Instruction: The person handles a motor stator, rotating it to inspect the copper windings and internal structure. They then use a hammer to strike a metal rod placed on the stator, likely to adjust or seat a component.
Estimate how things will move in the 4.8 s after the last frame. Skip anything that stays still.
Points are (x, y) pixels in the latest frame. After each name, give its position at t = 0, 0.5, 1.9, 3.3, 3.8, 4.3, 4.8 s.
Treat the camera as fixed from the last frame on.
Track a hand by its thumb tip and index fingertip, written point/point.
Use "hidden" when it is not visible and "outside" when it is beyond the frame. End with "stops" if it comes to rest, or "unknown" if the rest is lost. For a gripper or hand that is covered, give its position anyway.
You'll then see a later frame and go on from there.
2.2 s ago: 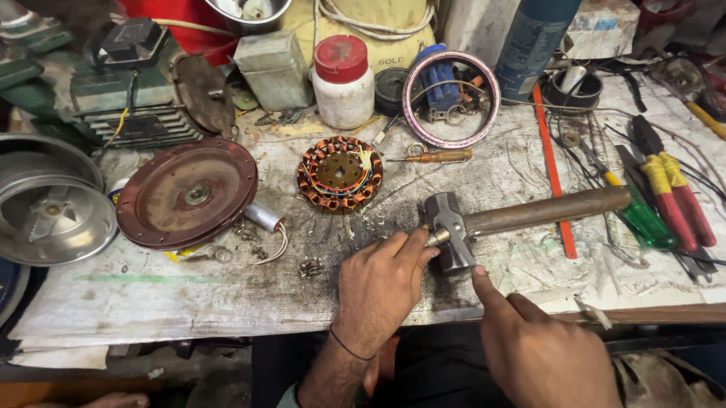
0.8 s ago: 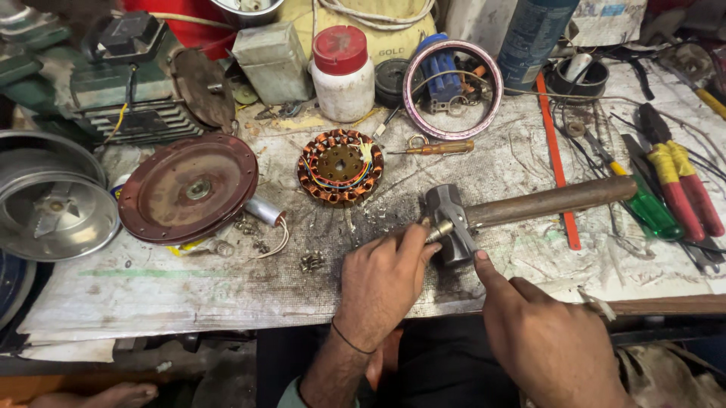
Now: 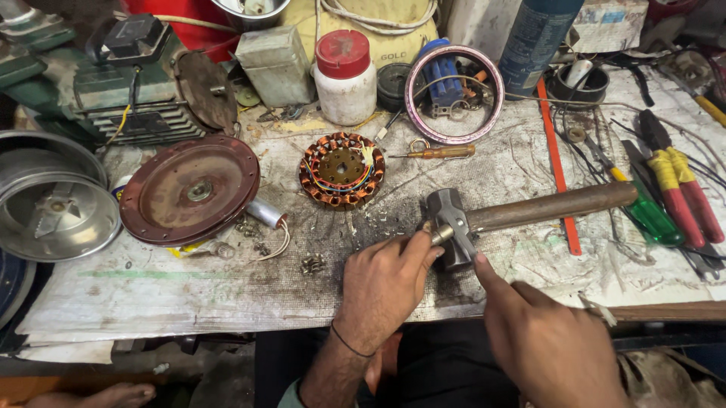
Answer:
flat metal file: (465, 241) (469, 246) (464, 242) (463, 245) (461, 237) (478, 238) (478, 217)
right hand: (492, 309)/(480, 254) (491, 311)/(482, 260) (493, 315)/(483, 263) (488, 306)/(477, 255) (488, 306)/(480, 257) (492, 290)/(497, 239) (491, 277)/(473, 266)

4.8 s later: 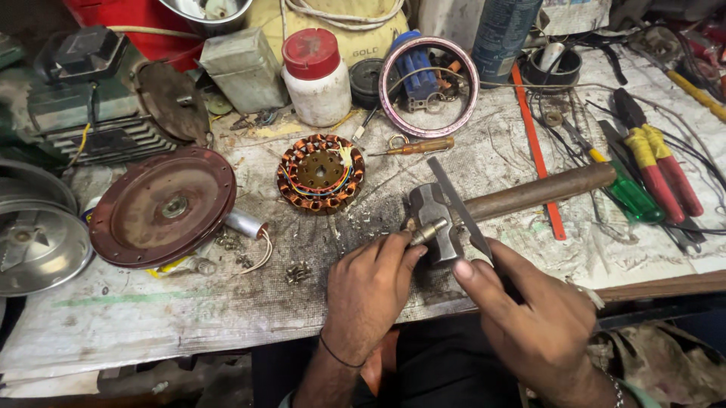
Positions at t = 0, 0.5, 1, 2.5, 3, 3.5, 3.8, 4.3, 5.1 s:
flat metal file: (461, 210) (482, 196) (487, 189) (454, 241) (454, 243) (453, 239) (454, 239) (463, 231) (460, 238)
left hand: (422, 251)/(408, 240) (423, 252)/(407, 240) (423, 252)/(407, 242) (422, 253)/(409, 242) (422, 252)/(408, 242) (425, 254)/(411, 241) (426, 257)/(404, 225) (410, 255)/(403, 236) (407, 251)/(403, 231)
right hand: (478, 270)/(458, 261) (495, 259)/(470, 236) (474, 251)/(485, 240) (479, 299)/(476, 271) (476, 294)/(473, 268) (478, 294)/(476, 270) (483, 293)/(483, 276) (491, 287)/(491, 271) (475, 280)/(476, 264)

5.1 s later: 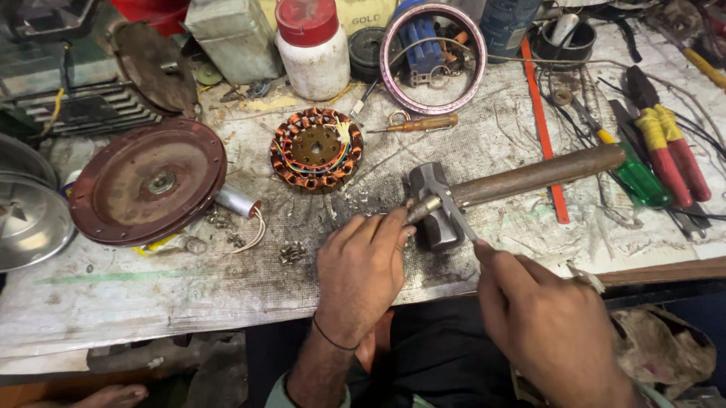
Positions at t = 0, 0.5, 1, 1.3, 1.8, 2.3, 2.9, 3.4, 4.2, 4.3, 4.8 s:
flat metal file: (459, 220) (446, 193) (451, 206) (448, 202) (461, 215) (469, 221) (466, 222) (457, 210) stops
left hand: (404, 233)/(401, 212) (404, 227)/(400, 210) (402, 226)/(398, 213) (422, 225)/(401, 215) (418, 230)/(406, 220) stops
right hand: (473, 263)/(475, 246) (470, 252)/(469, 227) (472, 264)/(475, 244) (474, 259)/(476, 245) (482, 271)/(483, 250) (487, 271)/(486, 251) (479, 266)/(481, 248) (487, 267)/(488, 247) (486, 274)/(484, 254) (486, 272)/(486, 257) (489, 269)/(491, 260)

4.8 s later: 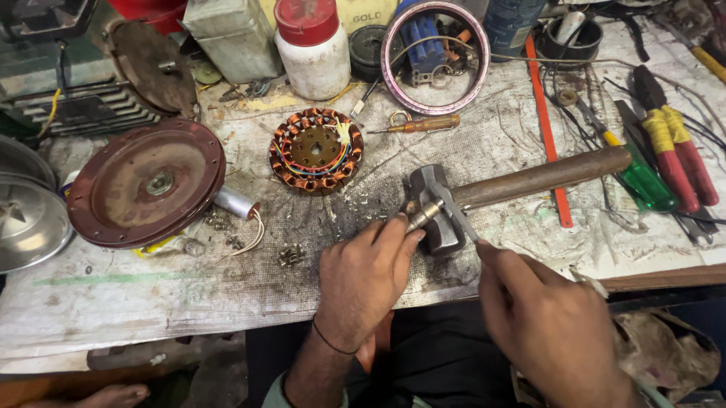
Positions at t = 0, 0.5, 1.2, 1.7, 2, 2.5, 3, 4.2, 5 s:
right hand: (489, 275)/(491, 265) (484, 273)/(484, 254) (488, 265)/(488, 246) (483, 269)/(480, 250) (484, 273)/(478, 249) (486, 275)/(481, 251) (483, 274)/(478, 247) (491, 270)/(485, 244) (488, 275)/(489, 258)

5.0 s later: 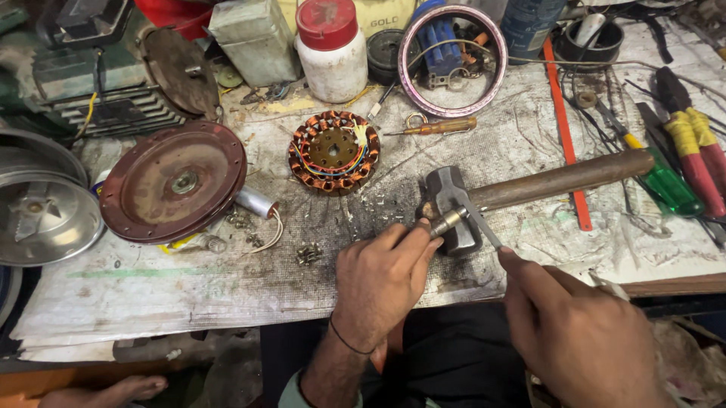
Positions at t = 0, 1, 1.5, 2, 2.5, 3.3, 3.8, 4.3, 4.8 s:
flat metal file: (482, 226) (482, 225) (472, 214) (479, 225) (471, 220) (474, 226) (473, 221) (487, 215) (474, 224)
left hand: (438, 247)/(428, 231) (432, 236)/(421, 223) (435, 236)/(421, 222) (437, 239)/(428, 216) (435, 238)/(426, 217) (436, 245)/(428, 223) (434, 241)/(426, 217) stops
right hand: (504, 278)/(505, 260) (506, 278)/(505, 262) (499, 276)/(500, 254) (504, 281)/(502, 260) (499, 276)/(494, 251) (496, 280)/(496, 255) (502, 274)/(497, 252) (510, 270)/(506, 235) (496, 281)/(486, 243)

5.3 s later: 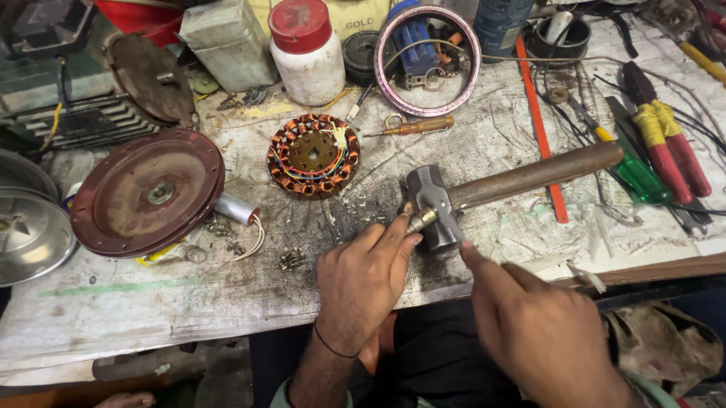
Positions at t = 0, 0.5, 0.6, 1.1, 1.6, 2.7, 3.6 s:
flat metal file: (450, 224) (447, 213) (448, 224) (445, 206) (446, 211) (449, 212) (447, 219)

